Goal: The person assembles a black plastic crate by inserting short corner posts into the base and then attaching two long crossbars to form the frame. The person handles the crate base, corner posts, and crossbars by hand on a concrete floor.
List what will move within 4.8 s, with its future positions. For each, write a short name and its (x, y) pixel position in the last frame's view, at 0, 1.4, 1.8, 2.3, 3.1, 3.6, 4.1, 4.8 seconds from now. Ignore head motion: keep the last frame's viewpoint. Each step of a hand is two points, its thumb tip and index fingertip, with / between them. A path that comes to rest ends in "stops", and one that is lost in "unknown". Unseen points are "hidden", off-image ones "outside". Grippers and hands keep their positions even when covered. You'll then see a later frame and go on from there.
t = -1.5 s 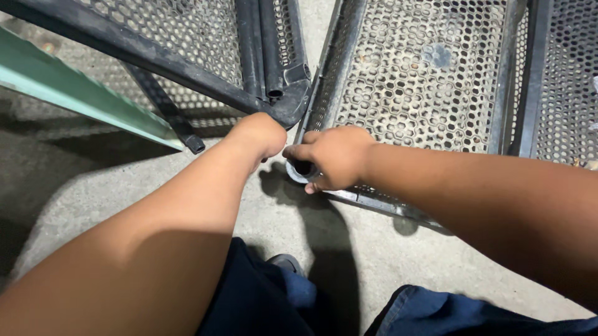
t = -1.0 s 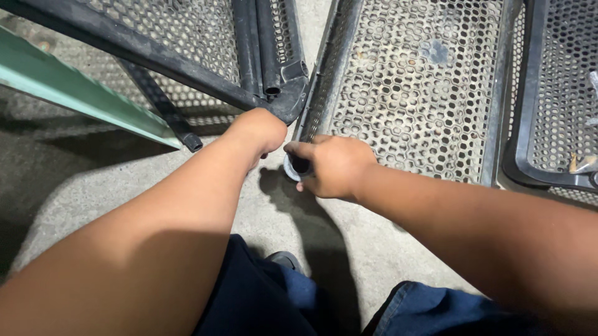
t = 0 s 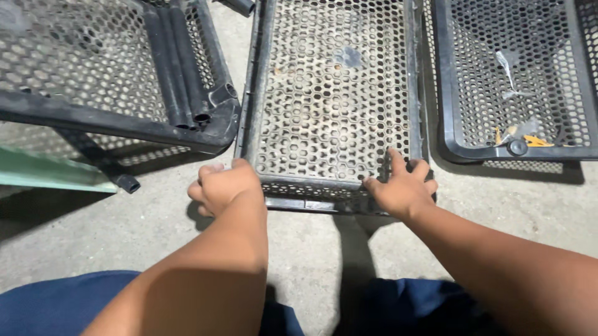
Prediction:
dusty perforated black crate base: (336, 89) (338, 88) (333, 92) (331, 92) (333, 80) (336, 87) (330, 82) (325, 84)
left hand: (238, 163)/(226, 170) (237, 166)/(225, 174) (232, 161)/(221, 169) (215, 171)/(213, 192) (213, 156)/(199, 166) (239, 158)/(227, 154) (244, 159)/(224, 155) (241, 153)/(228, 154)
right hand: (366, 182)/(392, 149) (366, 180)/(390, 150) (366, 181)/(390, 151) (366, 180)/(389, 150) (366, 177)/(389, 146) (371, 169)/(388, 150) (372, 177)/(386, 153) (367, 174)/(382, 148)

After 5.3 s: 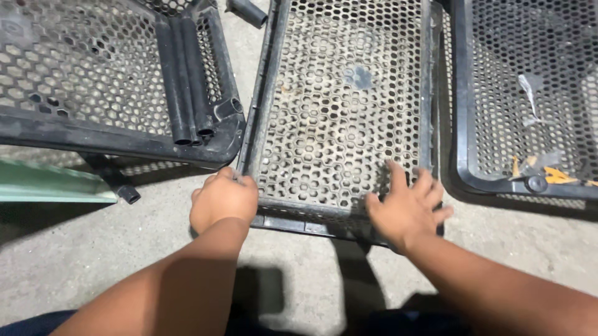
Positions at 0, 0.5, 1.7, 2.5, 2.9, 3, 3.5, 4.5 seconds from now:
dusty perforated black crate base: (346, 107) (346, 105) (352, 118) (360, 112) (354, 104) (350, 102) (356, 102) (348, 97)
black mesh crate tray with tubes: (103, 73) (103, 73) (110, 29) (529, 80) (561, 97) (557, 94) (562, 101) (562, 101)
left hand: (244, 177)/(231, 171) (238, 173)/(214, 162) (29, 40)/(60, 24) (305, 163)/(275, 135) (286, 214)/(259, 164) (288, 223)/(262, 163) (285, 235)/(273, 165) (268, 149)/(231, 121)
right hand: (367, 194)/(393, 161) (342, 175)/(387, 131) (389, 101)/(388, 103) (595, 167)/(582, 152) (596, 170)/(575, 170) (584, 168)/(596, 176) (388, 198)/(411, 147) (375, 201)/(397, 161)

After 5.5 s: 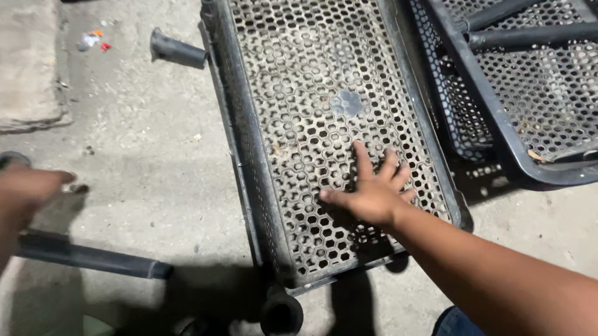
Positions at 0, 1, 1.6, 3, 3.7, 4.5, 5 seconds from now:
dusty perforated black crate base: (332, 131) (325, 131) (323, 129) (324, 132) (328, 122) (312, 124) (306, 110)
short flared black corner post: (280, 314) (280, 314) (280, 314) (280, 314) (279, 288) (113, 183) outside
short flared black corner post: (11, 163) hidden (150, 45) (245, 254) (238, 276) outside (162, 302)
short flared black corner post: (178, 50) (178, 50) (178, 50) (225, 205) (219, 223) (17, 202) (143, 195)
left hand: (84, 183)/(63, 191) (80, 179)/(61, 183) (171, 56)/(151, 41) (266, 238)/(249, 243) (253, 247)/(248, 254) (12, 291)/(18, 291) (174, 261)/(160, 260)
right hand: (322, 195)/(364, 141) (316, 205)/(356, 144) (316, 208)/(355, 145) (439, 174)/(439, 163) (445, 192)/(433, 199) (409, 206)/(378, 206) (355, 207)/(315, 233)

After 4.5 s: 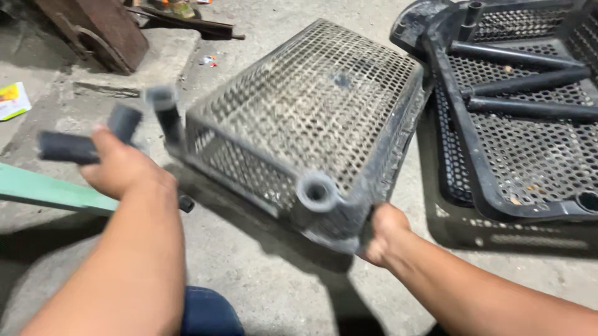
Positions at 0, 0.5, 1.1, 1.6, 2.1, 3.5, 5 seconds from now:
dusty perforated black crate base: (308, 126) (284, 96) (274, 79) (293, 87) (297, 84) (284, 141) (280, 154)
short flared black corner post: (163, 110) (127, 85) (117, 33) (150, 24) (162, 23) (232, 32) hidden
short flared black corner post: (70, 148) (156, 174) (141, 177) (144, 197) (119, 193) (244, 168) (398, 200)
short flared black corner post: (122, 124) (182, 149) (162, 139) hidden hidden (280, 168) (320, 200)
left hand: (98, 126)/(100, 141) (171, 152)/(169, 163) (149, 146)/(176, 150) (146, 148)/(157, 115) (122, 161)/(155, 148) (263, 166)/(261, 173) (319, 228)/(311, 202)
right hand: (367, 203)/(342, 198) (295, 161)/(263, 172) (375, 96)/(344, 103) (335, 127)/(313, 143) (401, 99)/(370, 102) (378, 229)/(380, 226) (398, 197)/(401, 160)

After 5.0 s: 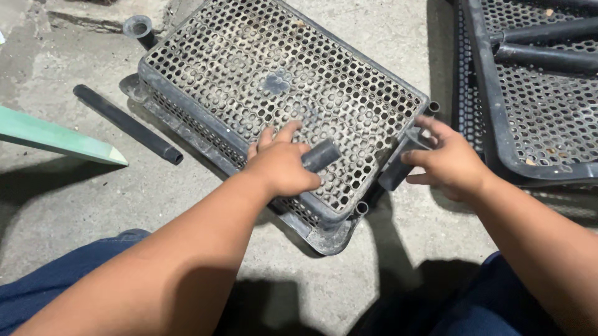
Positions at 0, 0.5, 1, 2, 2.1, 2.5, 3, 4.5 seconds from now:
short flared black corner post: (404, 161) (388, 193) (368, 200) (366, 208) (367, 204) (367, 202) (370, 206) hidden
short flared black corner post: (320, 157) (320, 177) (319, 184) stops
left hand: (317, 186)/(310, 159) (310, 203)/(306, 167) (307, 205)/(304, 174) (294, 204)/(299, 182) (295, 207)/(298, 183) (295, 207)/(299, 181) stops
right hand: (405, 158)/(412, 118) (391, 204)/(399, 173) (376, 222)/(361, 178) (372, 228)/(371, 195) (364, 220)/(383, 198) (364, 224)/(384, 198) (368, 229)/(386, 202) (349, 227)/(342, 165)

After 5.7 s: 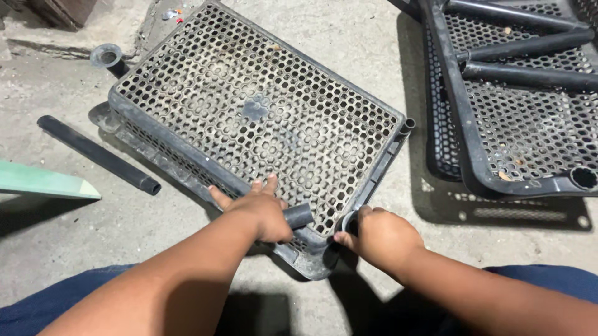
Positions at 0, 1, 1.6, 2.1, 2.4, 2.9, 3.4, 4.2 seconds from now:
dusty perforated black crate base: (254, 131) (261, 129) (259, 121) (248, 128) (243, 131) (251, 136) (246, 130) (267, 123)
short flared black corner post: (351, 224) hidden hidden hidden hidden (349, 227) (349, 227) (249, 254)
short flared black corner post: (297, 217) (304, 215) (307, 201) (307, 202) (314, 190) (343, 167) (344, 172) (307, 204)
left hand: (281, 239)/(287, 208) (287, 236)/(290, 208) (291, 224)/(290, 193) (300, 218)/(283, 192) (310, 224)/(295, 191) (255, 166)/(231, 189) (250, 168)/(249, 190) (218, 145)/(188, 135)
right hand: (340, 240)/(368, 221) (330, 198)/(340, 170) (332, 201)/(337, 173) (314, 219)/(306, 189) (322, 213)/(308, 174) (353, 191)/(350, 170) (358, 190)/(351, 166) (313, 226)/(320, 207)

